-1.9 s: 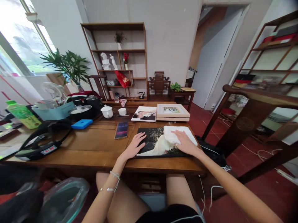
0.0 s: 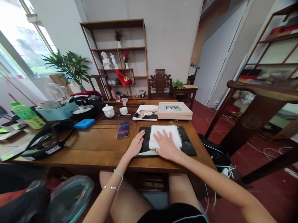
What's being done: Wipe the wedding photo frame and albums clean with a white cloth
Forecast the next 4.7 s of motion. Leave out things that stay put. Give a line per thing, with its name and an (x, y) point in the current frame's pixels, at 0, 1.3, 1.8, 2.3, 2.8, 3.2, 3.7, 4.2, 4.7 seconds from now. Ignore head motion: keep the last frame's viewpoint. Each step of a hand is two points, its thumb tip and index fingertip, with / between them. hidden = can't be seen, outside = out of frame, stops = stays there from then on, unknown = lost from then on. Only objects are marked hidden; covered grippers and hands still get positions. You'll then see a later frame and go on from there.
white folded cloth: (165, 137) (165, 131) (164, 128) (168, 145) (177, 131) (170, 133) (167, 143) (182, 128) (170, 134)
right hand: (157, 153)/(153, 138) (154, 130)/(153, 128) (157, 131)/(157, 125) (166, 160)/(155, 147) (167, 141)/(163, 129) (165, 147)/(158, 135) (164, 157)/(155, 144) (175, 137)/(172, 128) (169, 147)/(161, 135)

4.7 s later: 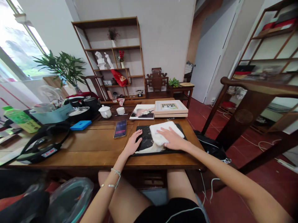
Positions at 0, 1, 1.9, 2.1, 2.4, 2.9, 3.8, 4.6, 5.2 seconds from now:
white folded cloth: (166, 132) (172, 124) (174, 125) (180, 135) (181, 140) (175, 129) (166, 133) (157, 143) (151, 146)
right hand: (166, 144)/(157, 133) (169, 130)/(165, 123) (170, 132)/(167, 125) (177, 147)/(170, 135) (179, 151)/(170, 139) (171, 140)/(165, 131) (160, 146)/(155, 136) (147, 161)/(144, 145) (140, 164)/(139, 148)

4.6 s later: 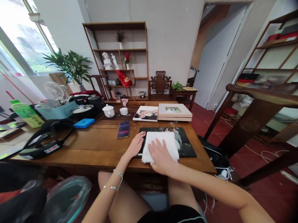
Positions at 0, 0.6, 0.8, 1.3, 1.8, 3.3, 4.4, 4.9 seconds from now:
white folded cloth: (161, 146) (155, 149) (160, 152) (150, 129) (171, 130) (177, 130) (182, 134) (177, 134)
right hand: (150, 164)/(147, 147) (143, 167)/(142, 150) (151, 165)/(147, 151) (140, 128)/(141, 127) (165, 131)/(163, 126) (173, 136)/(169, 127) (178, 143)/(173, 133) (174, 142)/(168, 132)

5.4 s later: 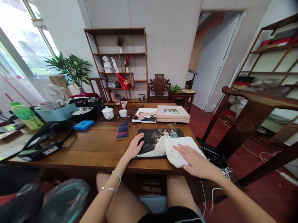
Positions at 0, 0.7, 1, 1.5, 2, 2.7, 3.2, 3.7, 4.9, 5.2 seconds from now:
white folded cloth: (184, 151) (177, 135) (169, 151) (167, 132) (167, 132) (154, 151) (150, 131) (177, 132) (171, 139) (176, 129)
right hand: (184, 164)/(172, 150) (173, 147)/(167, 137) (170, 167)/(159, 153) (160, 144)/(156, 135) (162, 140)/(159, 131) (144, 160)/(142, 149) (141, 130)/(143, 130) (170, 137)/(166, 132) (171, 149)/(162, 139) (171, 135)/(168, 127)

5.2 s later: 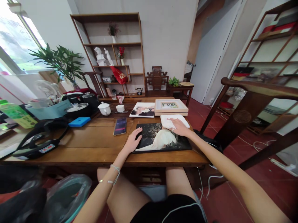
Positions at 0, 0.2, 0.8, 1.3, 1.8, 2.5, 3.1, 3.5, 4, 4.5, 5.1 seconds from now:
white folded cloth: (175, 123) (179, 127) (174, 123) (175, 143) (178, 123) (169, 126) (158, 134) (161, 130) (153, 144) (147, 125) (172, 124)
right hand: (170, 129)/(167, 121) (176, 137)/(170, 126) (171, 131)/(167, 121) (174, 160)/(163, 145) (171, 128)/(170, 121) (163, 135)/(160, 126) (153, 150)/(148, 139) (149, 140)/(149, 129) (143, 152)/(144, 142) (138, 125)/(141, 122) (165, 131)/(163, 124)

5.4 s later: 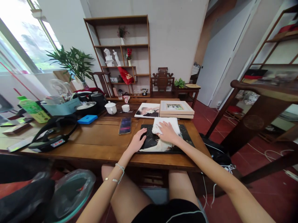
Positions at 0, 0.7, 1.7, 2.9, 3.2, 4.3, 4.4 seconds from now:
white folded cloth: (166, 127) (163, 127) (170, 125) (163, 144) (182, 127) (187, 144) (187, 149)
right hand: (157, 134)/(156, 126) (154, 135)/(153, 125) (162, 132)/(160, 124) (164, 159)/(153, 144) (175, 133)/(173, 124) (190, 160)/(177, 147) (192, 166)/(178, 153)

